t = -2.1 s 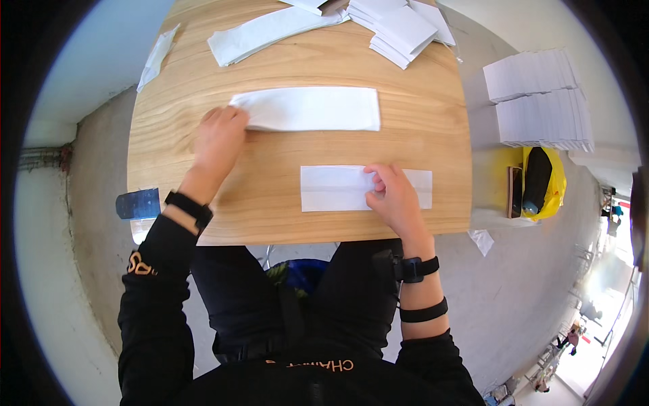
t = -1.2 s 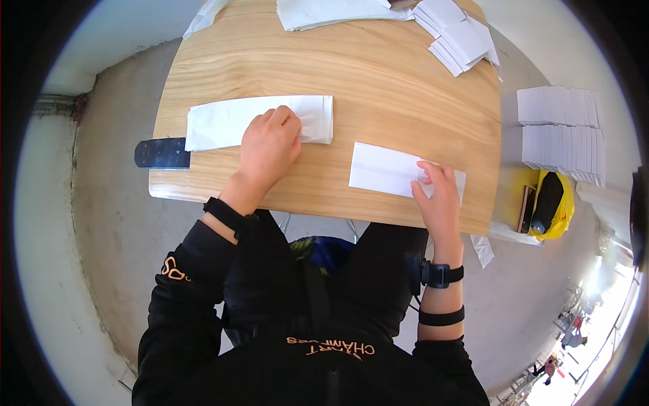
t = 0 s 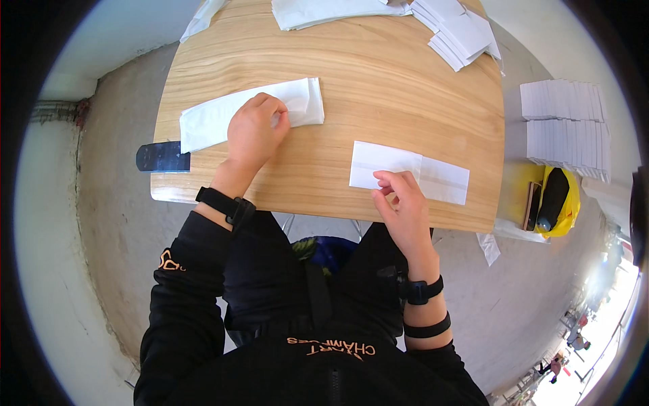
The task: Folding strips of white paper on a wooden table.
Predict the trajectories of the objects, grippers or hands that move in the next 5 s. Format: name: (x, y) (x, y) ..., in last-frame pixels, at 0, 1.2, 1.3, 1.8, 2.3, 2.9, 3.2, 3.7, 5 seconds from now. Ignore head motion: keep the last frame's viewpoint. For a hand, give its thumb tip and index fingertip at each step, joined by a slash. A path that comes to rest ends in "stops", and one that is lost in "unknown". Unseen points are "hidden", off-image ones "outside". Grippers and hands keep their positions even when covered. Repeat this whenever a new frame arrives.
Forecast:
folded white paper strip: (408, 168) (408, 168) (408, 168) (408, 168) (408, 168) (408, 168) (408, 168) (408, 168) (436, 179)
long white paper strip: (294, 104) (323, 186) (324, 188) (351, 171) (372, 164) (366, 165) (346, 163) stops
left hand: (282, 115)/(281, 112) (266, 184)/(270, 176) (261, 184)/(266, 182) (293, 156)/(296, 150) (319, 145)/(323, 138) (305, 145)/(307, 137) (239, 167)/(237, 160) (357, 200)/(357, 146) (362, 206)/(366, 154)
right hand: (377, 194)/(377, 177) (369, 185)/(370, 182) (372, 185)/(372, 182) (399, 175)/(402, 173) (415, 179)/(428, 170) (407, 182)/(413, 162) (408, 182)/(414, 162) (407, 182)/(413, 162) (451, 189)/(466, 186)

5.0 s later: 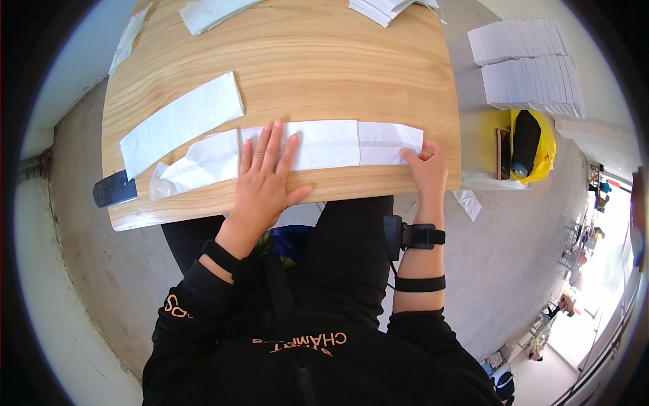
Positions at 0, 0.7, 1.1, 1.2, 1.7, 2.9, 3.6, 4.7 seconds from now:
folded white paper strip: (386, 143) (381, 141) (344, 126) (342, 126) (329, 140) (309, 152) stops
long white paper strip: (264, 148) (264, 148) (264, 148) (264, 148) (264, 148) (264, 148) (234, 154) (255, 149)
left hand: (307, 188)/(296, 134) (308, 191)/(298, 133) (307, 168)/(296, 127) (306, 162)/(300, 125) (311, 163)/(297, 138) (331, 193)/(312, 134) (177, 183)/(153, 173) (321, 191)/(316, 162)
right hand: (404, 151)/(422, 144) (395, 137)/(397, 134) (322, 145)/(328, 138) (316, 146)/(321, 141) (339, 148)/(342, 135) (355, 152)/(358, 125) (317, 156)/(316, 131) (328, 141)/(323, 130)

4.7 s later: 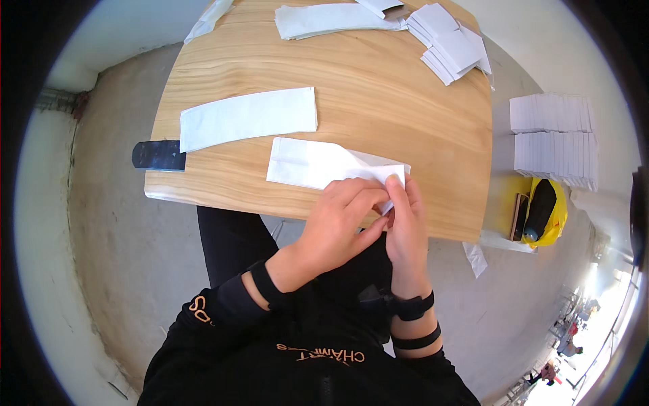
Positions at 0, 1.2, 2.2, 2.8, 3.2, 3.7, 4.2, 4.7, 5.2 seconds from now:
long white paper strip: (337, 165) (398, 168) (391, 173) (387, 181) (386, 180) (379, 180) (366, 175) (370, 176) (382, 175)
left hand: (374, 217)/(381, 191) (321, 181)/(302, 142) (305, 175)/(306, 165) (310, 183)/(315, 174) (310, 183)/(314, 174) (311, 183)/(314, 175) (288, 173)/(279, 167) (336, 181)/(329, 175) (374, 209)/(375, 193)
right hand: (392, 177)/(384, 166) (466, 174)/(455, 163) (464, 187)/(460, 182) (455, 197)/(451, 196) (458, 197)/(465, 192) (366, 182)/(367, 168) (354, 189)/(359, 158) (365, 179)/(377, 157) (391, 179)/(399, 168)

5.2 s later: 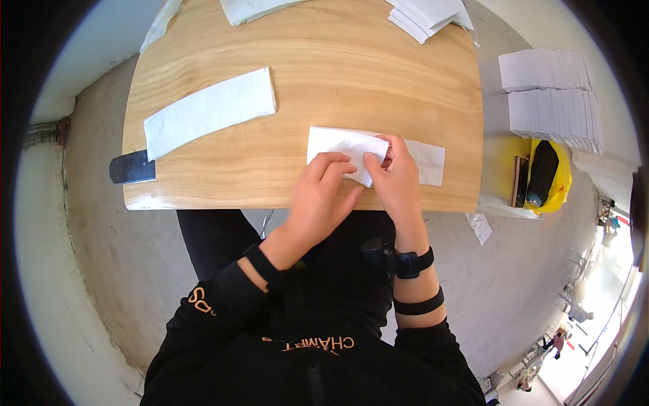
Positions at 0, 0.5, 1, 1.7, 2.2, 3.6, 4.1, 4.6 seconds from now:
long white paper strip: hidden hidden hidden hidden hidden hidden (251, 97) (246, 142)
left hand: (350, 187)/(348, 170) (324, 192)/(312, 142) (342, 198)/(322, 136) (343, 199)/(324, 138) (329, 178)/(303, 126) (258, 109)/(256, 104) (242, 111)/(241, 108) (283, 170)/(281, 168)
right hand: (366, 152)/(377, 138) (371, 152)/(385, 134) (370, 151)/(387, 133) (393, 153)/(404, 137) (381, 168)/(384, 139) (373, 170)/(381, 147) (317, 175)/(318, 156) (293, 173)/(297, 163)

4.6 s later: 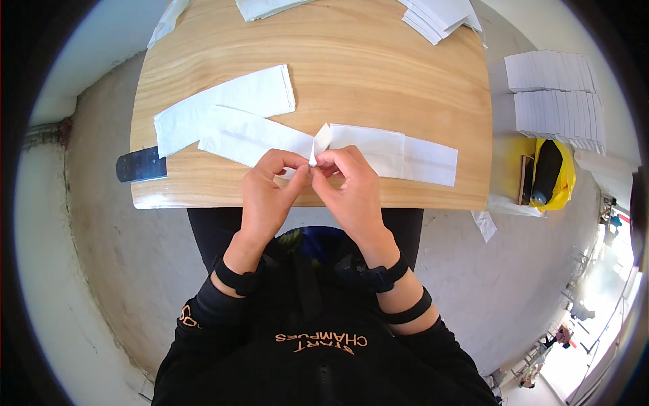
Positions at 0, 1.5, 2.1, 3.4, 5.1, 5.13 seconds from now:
long white paper strip: (390, 153) (390, 153) (390, 153) (390, 153) (380, 142) (379, 141)
long white paper strip: (266, 140) (328, 147) (331, 146) (297, 146) stops
left hand: (303, 168)/(301, 166) (302, 152)/(306, 151) (304, 152)/(307, 153) (363, 202)/(362, 142) (357, 173)/(351, 138) (359, 174)/(354, 140)
right hand: (313, 172)/(318, 162) (397, 165)/(402, 162) (399, 166)/(410, 150) (381, 168)/(379, 147) (360, 162)/(369, 155) (356, 162)/(365, 155)

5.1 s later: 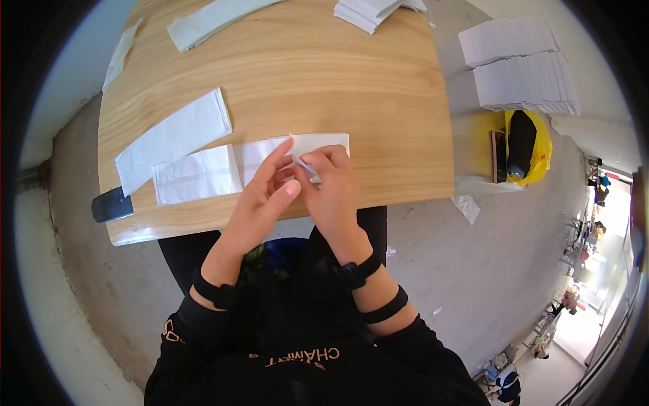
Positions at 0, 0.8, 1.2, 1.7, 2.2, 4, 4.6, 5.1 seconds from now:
long white paper strip: (320, 145) (310, 158) (308, 158) (320, 157) (320, 157) hidden hidden hidden
long white paper strip: (245, 164) (245, 164) (245, 164) (245, 164) (245, 164) (306, 158) (325, 155) (330, 155)
left hand: (296, 184)/(292, 149) (294, 184)/(279, 162) (290, 187)/(274, 162) (332, 202)/(312, 143) (336, 198)/(310, 140) (247, 189)/(206, 155) (249, 187)/(250, 179) (257, 188)/(257, 180)
right hand: (299, 171)/(306, 162) (354, 158)/(354, 146) (345, 160)/(344, 144) (345, 163)/(345, 141) (323, 152)/(326, 130) (380, 151)/(368, 141) (406, 146)/(405, 140) (409, 150)/(417, 140)

